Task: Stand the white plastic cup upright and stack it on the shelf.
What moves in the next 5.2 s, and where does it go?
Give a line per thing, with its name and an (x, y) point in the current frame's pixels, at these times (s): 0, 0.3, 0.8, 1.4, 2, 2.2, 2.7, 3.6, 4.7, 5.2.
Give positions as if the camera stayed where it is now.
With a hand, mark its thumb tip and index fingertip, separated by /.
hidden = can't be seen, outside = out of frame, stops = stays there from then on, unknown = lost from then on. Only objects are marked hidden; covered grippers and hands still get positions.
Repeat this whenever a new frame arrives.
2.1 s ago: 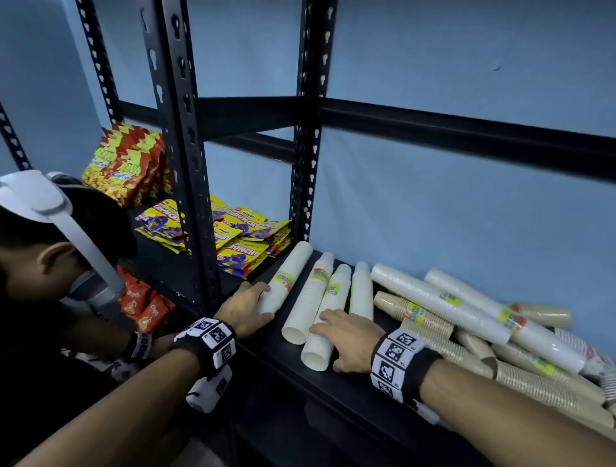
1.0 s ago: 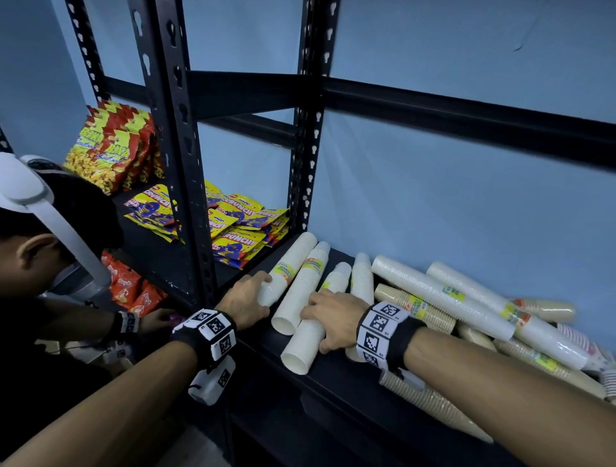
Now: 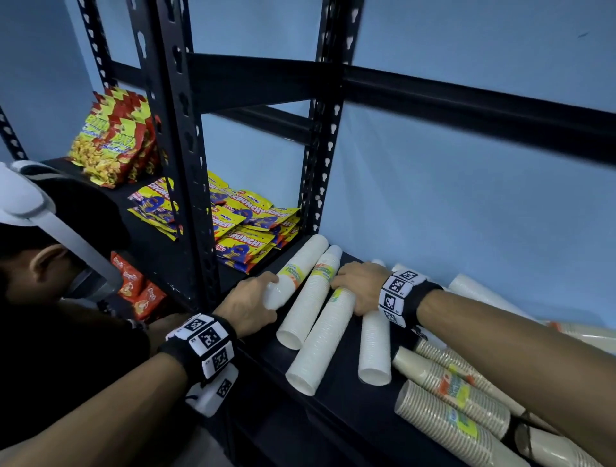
white plastic cup stack: (295, 272) (304, 261) (338, 264) (324, 251) (308, 228) (295, 219) (308, 216) (315, 214) (315, 216) (298, 227)
white plastic cup stack: (323, 337) (335, 323) (387, 276) (375, 267) (356, 210) (332, 205) (333, 224) (339, 226) (341, 225) (335, 226)
left hand: (273, 314)/(277, 277) (284, 279)/(283, 250) (324, 207)/(325, 188) (337, 176)/(331, 163) (321, 157)/(321, 151) (309, 159)/(313, 152) (318, 165)/(323, 161) (328, 167)/(331, 161) (329, 168)/(329, 163) (346, 149)/(342, 139)
right hand: (353, 311)/(335, 294) (372, 294)/(356, 267) (396, 241)/(385, 219) (380, 208)/(379, 189) (365, 138)/(353, 124) (347, 148)/(336, 140) (341, 180)/(327, 168) (345, 176)/(344, 172) (346, 174)/(349, 175) (351, 172)/(372, 171)

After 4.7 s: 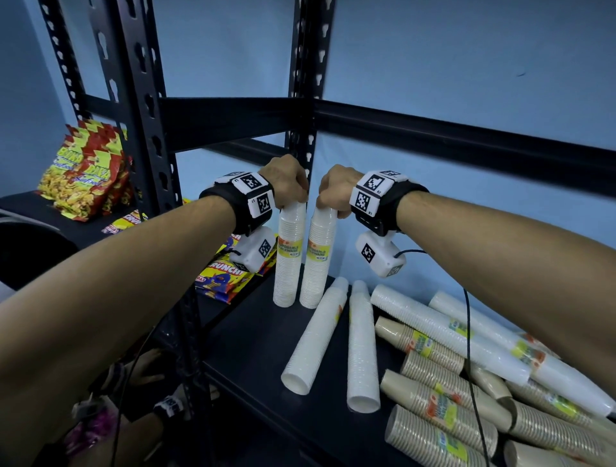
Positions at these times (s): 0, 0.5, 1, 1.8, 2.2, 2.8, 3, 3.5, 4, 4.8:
white plastic cup stack: (290, 252) (271, 270) stops
white plastic cup stack: (316, 335) (316, 335) (316, 335) (313, 338) (315, 337) (337, 289) (335, 294) (335, 306) stops
white plastic cup stack: (362, 346) (362, 346) (362, 346) (360, 343) (361, 339) (370, 289) (366, 294) (366, 301) stops
left hand: (306, 196)/(306, 191) (320, 179)/(317, 168) (345, 265)/(340, 251) (331, 342)/(321, 307) (330, 340)/(320, 304) (339, 319)/(340, 271) (337, 324)/(339, 273) (358, 257)/(349, 228) (356, 242)/(356, 223) (356, 236)/(357, 222)
right hand: (322, 202)/(325, 202) (327, 200)/(347, 198) (360, 289)/(371, 287) (338, 338)/(367, 327) (340, 334)/(368, 329) (357, 314)/(375, 284) (351, 322)/(369, 287) (360, 262)/(380, 239) (364, 246)/(381, 214) (369, 239)/(372, 231)

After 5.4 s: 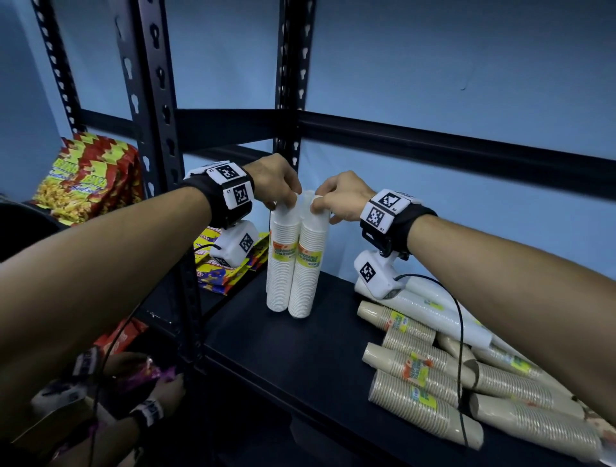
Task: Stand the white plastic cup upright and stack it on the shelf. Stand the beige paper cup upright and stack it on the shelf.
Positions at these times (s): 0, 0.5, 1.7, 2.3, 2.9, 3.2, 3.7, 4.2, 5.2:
white plastic cup stack: (283, 254) (270, 255) (292, 234) stops
white plastic cup stack: (309, 259) (294, 259) (321, 237) stops
white plastic cup stack: (428, 315) (428, 315) (428, 315) (447, 317) (448, 309) (424, 282) (393, 242) (355, 255) (339, 288)
white plastic cup stack: (452, 308) (452, 308) (452, 308) (488, 319) (487, 313) (480, 290) (457, 243) (389, 250) (369, 290)
left hand: (294, 202)/(299, 196) (279, 206)/(283, 199) (424, 250)/(426, 234) (437, 324)/(446, 304) (438, 322)/(445, 299) (437, 291)/(437, 263) (397, 238)/(389, 210) (361, 250)/(351, 217) (347, 230)/(350, 214)
right hand: (311, 206)/(314, 203) (295, 212)/(299, 207) (462, 251)/(468, 244) (508, 343)/(513, 321) (513, 345)/(515, 319) (512, 305)/(518, 281) (455, 219)/(462, 190) (390, 209)/(392, 183) (364, 231)/(365, 217)

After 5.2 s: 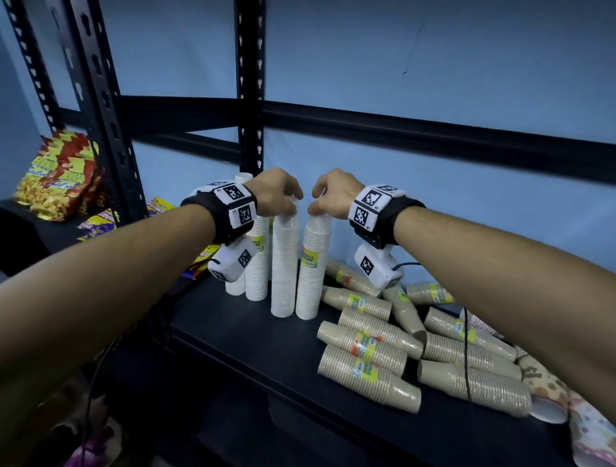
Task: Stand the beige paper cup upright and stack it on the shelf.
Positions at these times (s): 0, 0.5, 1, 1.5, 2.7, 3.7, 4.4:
white plastic cup stack: (284, 262) (286, 261) (286, 261) (284, 260) (215, 250) (216, 227) (216, 227)
white plastic cup stack: (313, 263) (312, 261) (314, 260) (312, 260) (245, 256) (244, 218) (244, 218)
left hand: (295, 209)/(300, 195) (303, 206)/(300, 196) (305, 207)/(298, 201) (300, 216)/(299, 203) (223, 202)/(231, 193) (321, 214)/(326, 199) (333, 341)/(344, 327)
right hand: (309, 209)/(314, 197) (313, 207)/(315, 201) (315, 208)/(311, 199) (315, 207)/(309, 197) (235, 205)/(247, 198) (322, 234)/(333, 223) (367, 386)/(381, 354)

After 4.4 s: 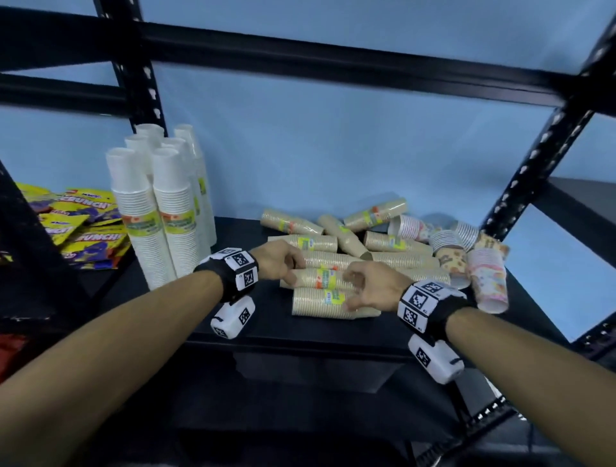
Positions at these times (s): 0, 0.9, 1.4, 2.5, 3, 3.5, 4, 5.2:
beige paper cup stack: (318, 279) (314, 259) (310, 264) (256, 216) (256, 196) (255, 202) (257, 199) (255, 175)
beige paper cup stack: (334, 303) (343, 288) (340, 265) (290, 213) (274, 194) (274, 197) (275, 194) (271, 179)
left hand: (298, 283)/(303, 268) (300, 257)/(306, 239) (315, 243)/(323, 226) (255, 180)/(260, 179) (243, 172)/(244, 169) (242, 182)/(240, 179) (238, 180)/(239, 177) (259, 161)/(265, 152)
right hand: (340, 309)/(343, 280) (362, 286)/(358, 266) (339, 252)/(332, 236) (292, 182)/(288, 182) (265, 175)/(261, 171) (263, 188)/(255, 183) (255, 186)/(261, 182) (271, 187)/(280, 181)

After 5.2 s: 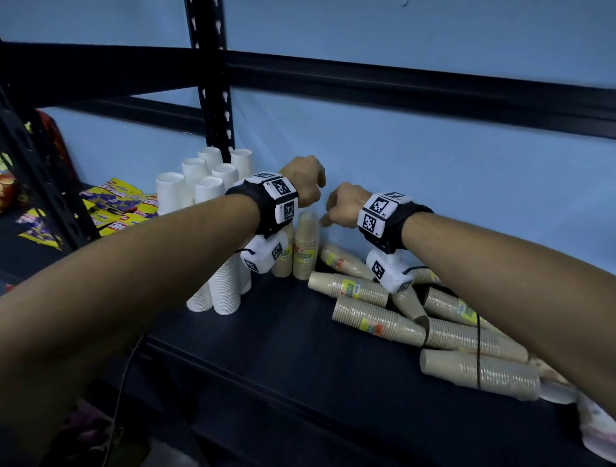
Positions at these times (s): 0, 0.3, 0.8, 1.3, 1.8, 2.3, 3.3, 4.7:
beige paper cup stack: (348, 288) (348, 288) (348, 289) (350, 289) (347, 276) (337, 289) (345, 284) (276, 270)
beige paper cup stack: (378, 321) (378, 321) (373, 323) (372, 322) (373, 312) (372, 300) (373, 297) (301, 276)
left hand: (312, 193)/(321, 183) (357, 230)/(363, 212) (333, 288)/(343, 270) (330, 290)/(338, 279) (335, 268)/(346, 252) (350, 264)/(362, 252) (364, 252)/(369, 243) (289, 231)/(295, 228)
right hand: (319, 223)/(332, 217) (352, 255)/(360, 241) (376, 323)/(380, 298) (379, 338)/(382, 306) (383, 314)/(389, 293) (380, 281)/(379, 260) (375, 263)/(379, 244) (307, 241)/(314, 233)

